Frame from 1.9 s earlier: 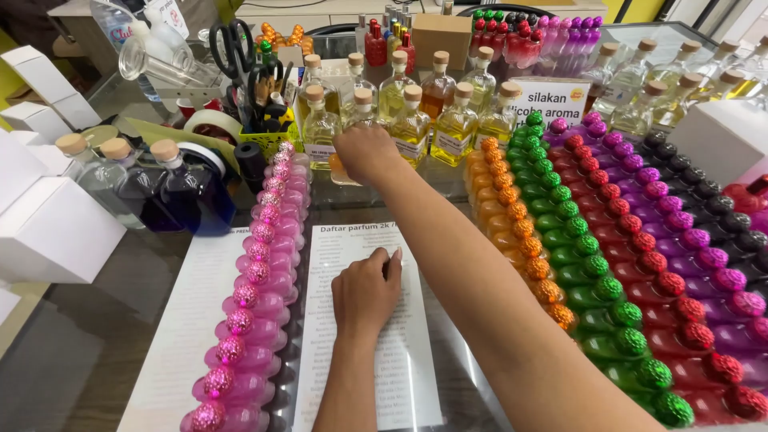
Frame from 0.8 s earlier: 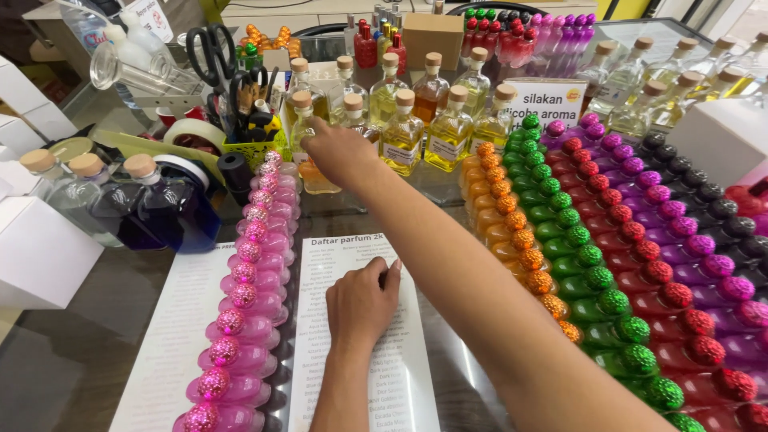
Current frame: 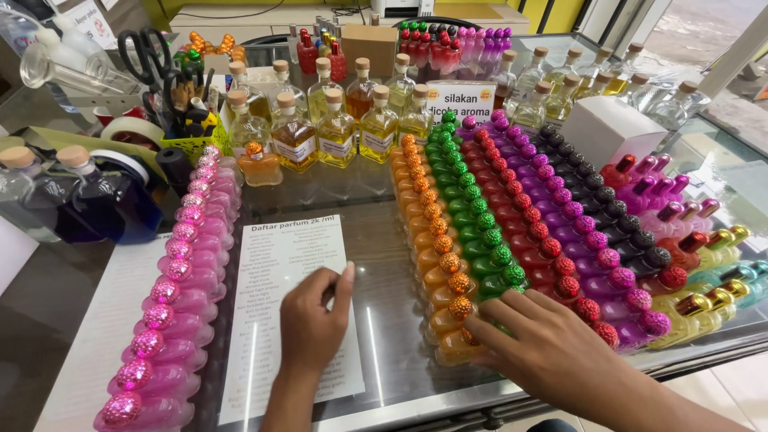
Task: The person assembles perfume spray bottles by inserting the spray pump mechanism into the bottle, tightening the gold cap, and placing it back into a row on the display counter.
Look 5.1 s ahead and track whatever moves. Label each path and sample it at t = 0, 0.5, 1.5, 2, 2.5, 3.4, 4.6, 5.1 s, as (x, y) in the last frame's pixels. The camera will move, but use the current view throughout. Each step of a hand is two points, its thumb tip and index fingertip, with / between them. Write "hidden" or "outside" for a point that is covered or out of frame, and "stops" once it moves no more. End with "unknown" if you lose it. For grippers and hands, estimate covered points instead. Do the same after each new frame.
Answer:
orange glass perfume bottle: (456, 349) (437, 372) (344, 358) (339, 357) (306, 345) (314, 336) (339, 341) (332, 337)
gold ball cap with spray pump: (472, 335) (442, 339) (383, 347) (378, 345) (398, 338) (407, 341) (375, 332) (373, 327)
left hand: (351, 274)/(344, 305) (441, 421)/(423, 356) (350, 350)/(351, 333) (340, 345)/(342, 333) (289, 330)/(302, 316) (326, 349)/(310, 323) (337, 352)/(338, 315) (337, 353)/(328, 316)
right hand: (470, 358)/(472, 330) (458, 377)/(441, 353) (377, 360)/(371, 334) (375, 359)/(371, 332) (392, 354)/(400, 331) (399, 355)/(407, 329) (383, 340)/(359, 317) (356, 317)/(378, 347)

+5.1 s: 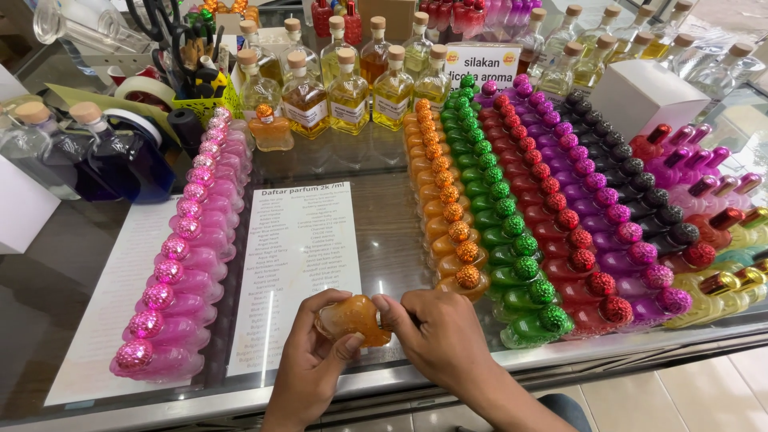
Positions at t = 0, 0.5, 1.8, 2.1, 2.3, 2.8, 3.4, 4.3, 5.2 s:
orange glass perfume bottle: (354, 320) (351, 319) (351, 318) (351, 312) (355, 317) (367, 328) (367, 322) (340, 334) (350, 325)
gold ball cap with spray pump: (398, 314) (397, 308) (394, 311) (393, 305) (396, 308) (410, 323) (415, 315) (429, 310) (400, 320)
left hand: (360, 337)/(350, 299) (354, 326)/(346, 293) (364, 334)/(356, 297) (363, 328)/(354, 292) (364, 330)/(354, 292) (380, 350)/(367, 311) (378, 344)/(366, 307) (357, 354)/(337, 319) (365, 342)/(353, 310)
right hand: (380, 302)/(402, 332) (399, 318)/(381, 293) (386, 326)/(386, 313) (388, 317)/(384, 292) (389, 323)/(388, 295) (422, 300)/(401, 332) (405, 311)/(398, 316) (416, 325)/(413, 294) (388, 333)/(389, 320)

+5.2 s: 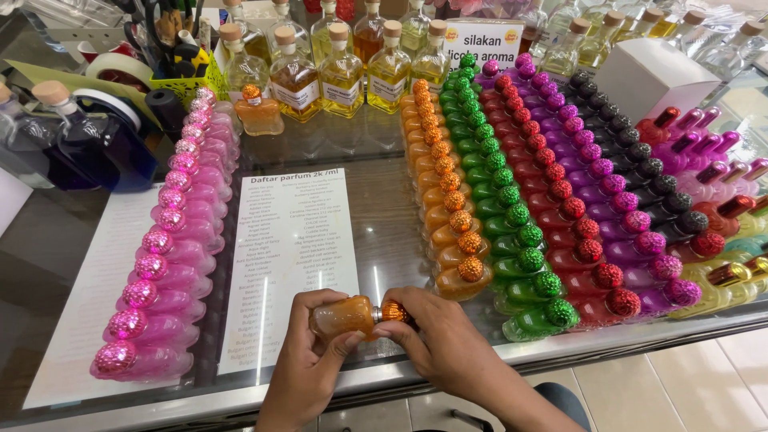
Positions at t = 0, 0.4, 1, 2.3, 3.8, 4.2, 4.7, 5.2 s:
orange glass perfume bottle: (342, 318) (344, 313) (345, 318) (268, 133) (258, 105) stops
orange glass perfume bottle: (462, 281) (462, 281) (462, 281) (462, 281) (462, 281) (451, 270) (432, 287) (335, 293)
gold ball cap with spray pump: (394, 312) (389, 307) (387, 318) (269, 113) (250, 82) stops
gold ball cap with spray pump: (470, 269) (470, 269) (470, 269) (470, 269) (470, 269) (467, 253) (422, 264) (375, 276)
left hand: (358, 334)/(345, 301) (354, 324)/(341, 292) (356, 328)/(349, 296) (271, 286)/(270, 259) (301, 280)/(312, 282) (357, 295)/(363, 312) (378, 313)/(371, 320) (338, 287)/(341, 284)
right hand: (381, 325)/(382, 311) (386, 323)/(368, 286) (387, 332)/(381, 307) (283, 136)/(269, 105) (307, 214)/(326, 192) (480, 270)/(461, 242) (455, 290)/(443, 282) (377, 286)/(361, 261)

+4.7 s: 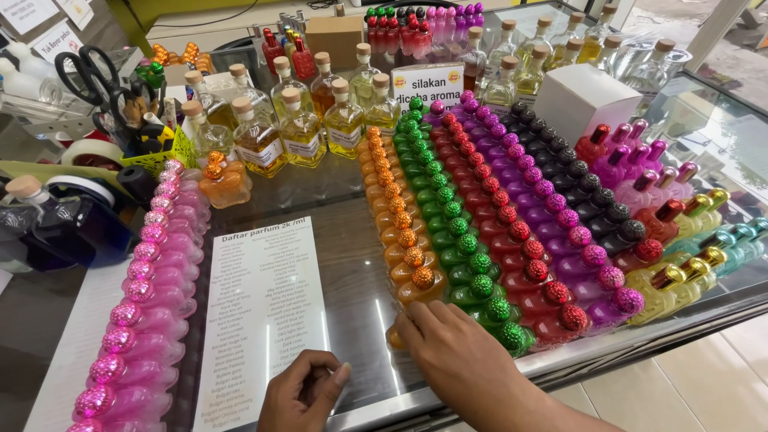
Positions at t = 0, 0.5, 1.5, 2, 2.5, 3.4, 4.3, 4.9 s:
orange glass perfume bottle: (402, 336) (303, 357) (299, 341) (279, 355) (288, 348) (320, 343) (296, 291) (235, 224)
gold ball cap with spray pump: (385, 317) (336, 336) (353, 322) (375, 317) (369, 313) (349, 333) (285, 254) (247, 206)
left hand: (348, 372)/(342, 379) (302, 353)/(308, 347) (288, 332)/(291, 322) (246, 338)/(279, 319) (262, 331)/(289, 314) (315, 328)/(321, 316) (319, 303)/(305, 262) (267, 229)/(254, 211)
right hand: (419, 341)/(406, 334) (335, 349)/(320, 325) (350, 336)/(345, 309) (396, 318)/(367, 304) (386, 319)/(368, 293) (352, 315)/(373, 344) (327, 259)/(335, 294) (242, 209)/(251, 196)

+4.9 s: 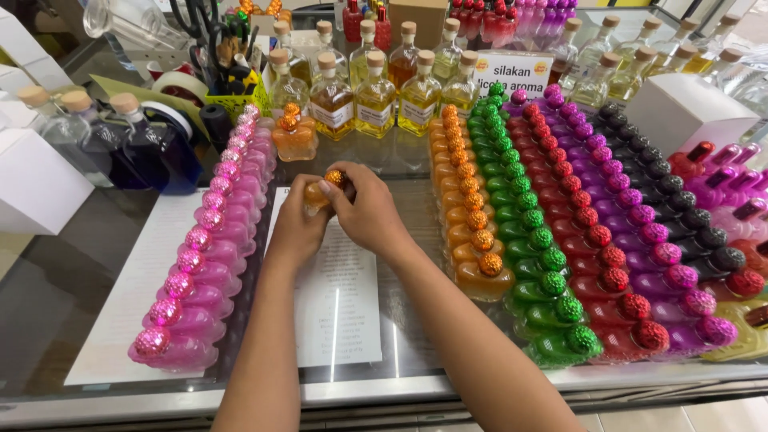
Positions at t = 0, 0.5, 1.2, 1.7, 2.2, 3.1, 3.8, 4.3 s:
orange glass perfume bottle: (317, 194) (329, 193) (327, 168) (308, 163) (294, 159) stops
orange glass perfume bottle: (484, 280) (484, 280) (484, 280) (484, 280) (484, 280) (473, 290) (364, 227) (345, 219)
gold ball cap with spray pump: (335, 179) (348, 180) (331, 148) (306, 143) (288, 138) stops
gold ball cap with spray pump: (490, 264) (490, 264) (490, 264) (490, 264) (490, 264) (488, 279) (384, 215) (368, 203)
left hand: (338, 204)/(328, 185) (339, 211)/(335, 188) (340, 201)/(324, 200) (335, 192)/(332, 230) (326, 182)/(323, 220) (370, 213)/(343, 242) (387, 255)/(377, 210) (375, 227)/(360, 208)
right hand: (323, 180)/(331, 170) (331, 177)/(354, 187) (329, 171)/(338, 150) (317, 176)/(331, 153) (331, 200)/(343, 190) (490, 297)/(479, 266) (370, 226)/(369, 200) (351, 203)/(371, 204)

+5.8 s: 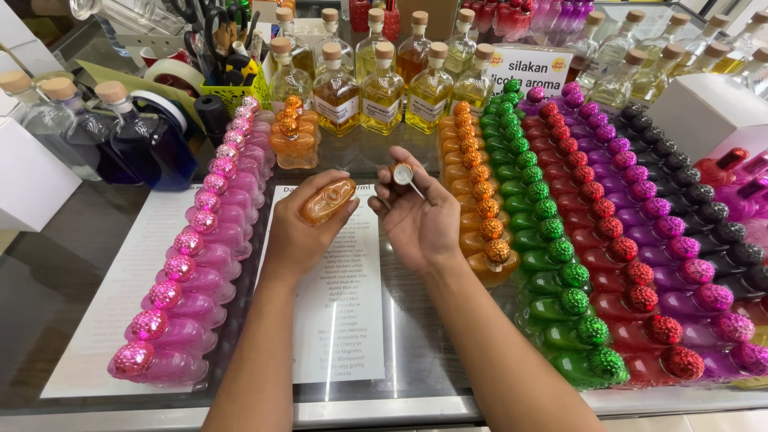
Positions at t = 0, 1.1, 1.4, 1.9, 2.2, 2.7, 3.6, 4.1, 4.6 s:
orange glass perfume bottle: (326, 200) (344, 209) (344, 209) (344, 209) (344, 210) (345, 226) (341, 215) (340, 210) (348, 203)
gold ball cap with spray pump: (402, 174) (412, 165) (419, 163) (423, 162) (378, 183) (372, 207) (366, 199) (365, 194) (375, 186)
left hand: (358, 208)/(346, 176) (370, 220)/(348, 200) (367, 221)/(351, 198) (368, 223)/(356, 197) (370, 224)/(358, 197) (374, 245)/(366, 230) (372, 226)/(359, 207) (369, 221)/(354, 200) (363, 205)/(355, 181)
right hand: (415, 170)/(393, 150) (398, 163)/(400, 151) (403, 159)/(402, 149) (413, 157)/(410, 145) (366, 186)/(368, 167) (363, 210)/(364, 199) (353, 197)/(362, 200) (361, 195)/(355, 180) (367, 186)/(367, 175)

